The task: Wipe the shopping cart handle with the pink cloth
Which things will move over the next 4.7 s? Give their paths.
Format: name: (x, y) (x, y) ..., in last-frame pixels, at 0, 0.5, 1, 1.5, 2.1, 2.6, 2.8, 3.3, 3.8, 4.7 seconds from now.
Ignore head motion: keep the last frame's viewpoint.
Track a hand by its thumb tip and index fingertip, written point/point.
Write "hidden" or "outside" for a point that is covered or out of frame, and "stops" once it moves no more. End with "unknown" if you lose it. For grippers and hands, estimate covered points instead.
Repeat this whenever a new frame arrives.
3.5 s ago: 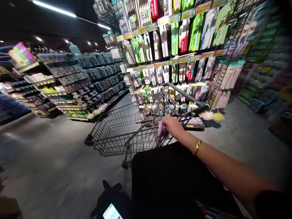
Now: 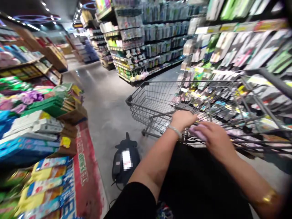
pink cloth: (197, 131) (207, 136) (234, 132) (250, 145) (220, 125) (222, 129) (237, 131) (246, 135) (274, 139) (222, 144)
left hand: (196, 115)/(188, 118) (211, 118)/(200, 122) (218, 119)/(201, 125) (217, 119)/(201, 125) (210, 121)/(200, 124) (208, 117)/(200, 121) (214, 123)/(198, 125) (205, 120)/(195, 123) (204, 119)/(194, 124) (200, 118)/(187, 123)
right hand: (207, 132)/(199, 128) (216, 134)/(206, 132) (242, 139)/(229, 131) (254, 136)/(248, 131) (223, 122)/(219, 117) (221, 134)/(212, 129) (230, 136)/(223, 132) (235, 146)/(229, 135) (272, 152)/(255, 144) (221, 150)/(211, 145)

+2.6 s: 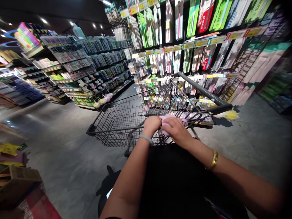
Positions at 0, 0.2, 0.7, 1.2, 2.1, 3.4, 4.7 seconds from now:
pink cloth: (168, 123) (176, 120) (182, 120) (190, 117) (174, 133) (163, 127) (175, 119)
left hand: (161, 117)/(159, 122) (164, 120)/(158, 126) (159, 120)/(156, 126) (158, 120)/(156, 126) (155, 121)/(150, 128) (155, 122)/(153, 127) (163, 121)/(160, 126)
right hand: (169, 127)/(163, 126) (174, 125)/(170, 124) (180, 131)/(174, 125) (193, 125)/(185, 124) (175, 138)/(169, 138) (167, 129)/(161, 129) (179, 123)/(174, 121)

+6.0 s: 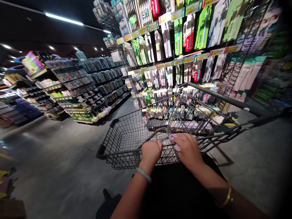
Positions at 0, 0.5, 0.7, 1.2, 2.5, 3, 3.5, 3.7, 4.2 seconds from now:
pink cloth: (176, 142) (165, 142) (173, 141) (175, 144) (146, 153) (148, 159) (155, 160) (157, 156) (155, 158)
black wire shopping cart: (164, 131) (164, 131) (162, 130) (164, 131) (160, 133) stops
left hand: (159, 142)/(156, 148) (150, 142)/(147, 148) (149, 142)/(148, 149) (150, 141)/(148, 147) (132, 148)/(133, 153) stops
right hand: (178, 145)/(171, 140) (167, 148)/(162, 148) (172, 150)/(166, 150) (171, 154)/(169, 156) (148, 165)/(143, 166) (149, 169)/(147, 171) (159, 165)/(155, 167) (160, 163)/(156, 164) (159, 162)/(154, 162)

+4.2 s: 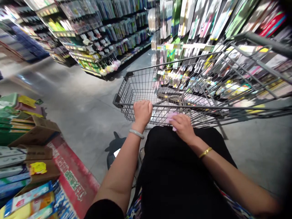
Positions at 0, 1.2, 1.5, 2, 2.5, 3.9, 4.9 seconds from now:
pink cloth: (172, 119) (203, 99) (204, 97) (245, 98) (230, 110) outside (214, 90)
black wire shopping cart: (186, 96) (191, 91) (187, 90) (190, 89) (189, 87) (202, 83) (197, 78)
left hand: (151, 103)/(150, 107) (142, 98)/(141, 104) (141, 92)/(142, 93) (182, 94)/(176, 101) (175, 91)/(170, 100) (194, 101)/(185, 106) (219, 113)/(207, 123)
right hand: (175, 122)/(170, 122) (203, 106)/(197, 103) (205, 106)/(198, 105) (234, 108)/(229, 105) (233, 121)/(226, 120) outside (225, 91)/(213, 90)

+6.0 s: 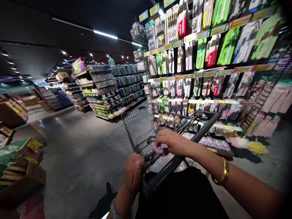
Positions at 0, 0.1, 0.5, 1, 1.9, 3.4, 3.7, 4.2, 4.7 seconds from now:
pink cloth: (161, 148) (159, 147) (150, 148) (147, 147) (138, 147) (162, 136) (182, 121) (174, 141) (158, 145)
black wire shopping cart: (157, 134) (157, 134) (154, 137) (154, 139) (153, 139) (144, 135) (146, 134) stops
left hand: (138, 162)/(142, 174) (133, 163)/(137, 176) (122, 160)/(125, 175) (135, 163)/(138, 167) (142, 158)/(137, 164) (132, 156)/(128, 171) (135, 157)/(130, 172) (134, 157)/(130, 172) (134, 157)/(132, 168)
right hand: (167, 145)/(159, 147) (163, 146)/(156, 148) (150, 148)/(145, 154) (149, 146)/(141, 149) (139, 147)/(133, 148) (170, 136)/(161, 137) (184, 125)/(179, 124) (175, 156)/(170, 147) (151, 162)/(151, 148)

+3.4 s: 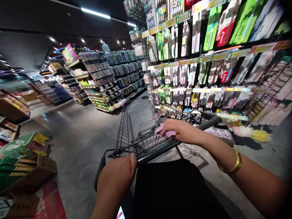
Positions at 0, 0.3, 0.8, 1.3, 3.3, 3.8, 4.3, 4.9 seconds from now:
pink cloth: (165, 131) (188, 114) (180, 138) (162, 143) (186, 182) (207, 182) (212, 180) (229, 173)
black wire shopping cart: (146, 131) (148, 129) (150, 131) (149, 129) (151, 144) (161, 140) (166, 137) (165, 133)
right hand: (174, 131)/(165, 133) (191, 118)/(184, 117) (182, 155)/(176, 145) (155, 162)/(154, 147) (178, 180)/(177, 178) (208, 180)/(201, 170) (213, 186)/(205, 173) (218, 176)/(211, 168)

